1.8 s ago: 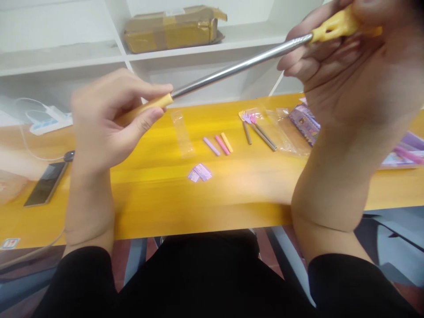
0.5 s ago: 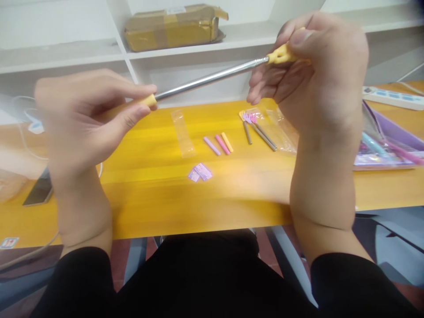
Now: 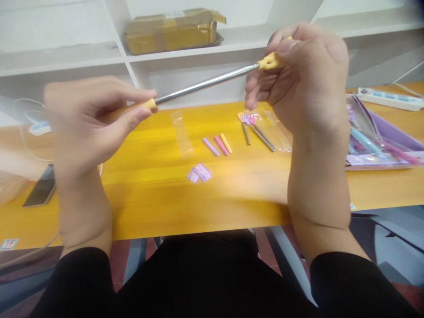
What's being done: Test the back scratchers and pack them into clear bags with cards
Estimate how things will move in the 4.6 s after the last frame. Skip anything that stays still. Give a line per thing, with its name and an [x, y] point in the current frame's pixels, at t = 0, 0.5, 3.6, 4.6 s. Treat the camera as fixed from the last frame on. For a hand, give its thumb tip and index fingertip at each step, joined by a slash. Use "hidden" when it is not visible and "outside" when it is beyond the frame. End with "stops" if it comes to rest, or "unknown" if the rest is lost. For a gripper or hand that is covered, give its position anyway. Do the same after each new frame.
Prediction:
yellow telescopic back scratcher: [202, 85] [197, 85] [189, 103] [186, 121]
right hand: [270, 54]/[270, 56] [263, 52]/[262, 60] [224, 86]/[232, 84] [205, 118]/[195, 119]

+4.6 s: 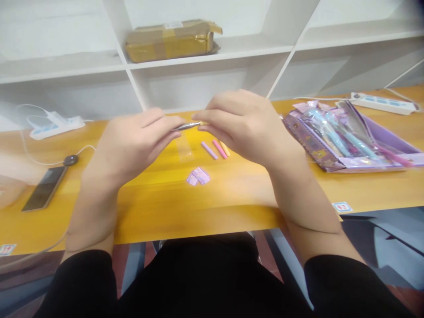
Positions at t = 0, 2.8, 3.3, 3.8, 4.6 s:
yellow telescopic back scratcher: [184, 126] [195, 59] [196, 64] [194, 70] [186, 90]
right hand: [203, 124]/[193, 124] [342, 66]/[322, 50] [338, 58]/[345, 62] [327, 62]/[316, 70] [267, 79]/[267, 84]

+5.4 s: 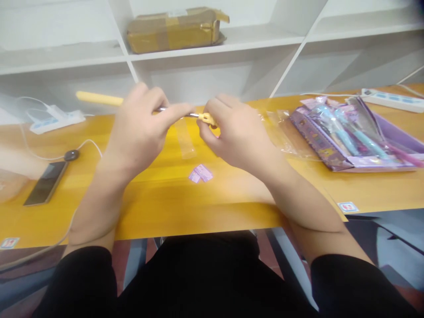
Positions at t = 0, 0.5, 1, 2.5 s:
left hand: [173, 111]/[190, 109] [177, 116]/[197, 120] [184, 117]/[197, 122] [176, 137]/[192, 105]
right hand: [201, 122]/[204, 125] [204, 125]/[203, 124] [202, 129]/[203, 129] [197, 119]/[195, 118]

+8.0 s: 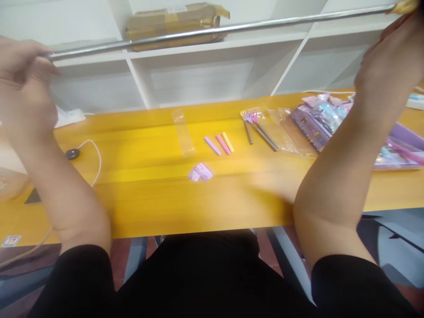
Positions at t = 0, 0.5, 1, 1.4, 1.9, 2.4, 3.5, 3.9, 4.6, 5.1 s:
yellow telescopic back scratcher: hidden hidden [194, 49] [174, 92] [138, 112] [132, 102] [129, 95] [133, 95] stops

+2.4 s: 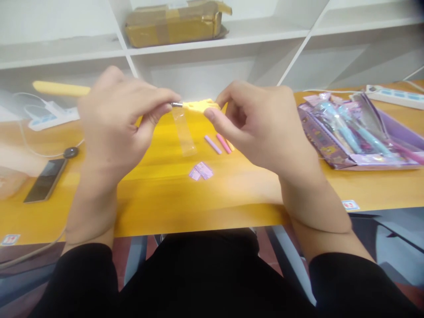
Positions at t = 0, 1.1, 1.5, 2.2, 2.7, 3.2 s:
yellow telescopic back scratcher: [132, 99] [130, 91] [134, 91] stops
left hand: [169, 105]/[188, 99] [158, 104]/[184, 79] [161, 102]/[186, 80] [166, 106]/[190, 88] [164, 106]/[180, 84] [151, 101]/[184, 78]
right hand: [203, 109]/[213, 116] [201, 103]/[213, 115] [196, 110]/[210, 112] [211, 118]/[232, 120] [197, 118]/[224, 113] [204, 106]/[223, 113]

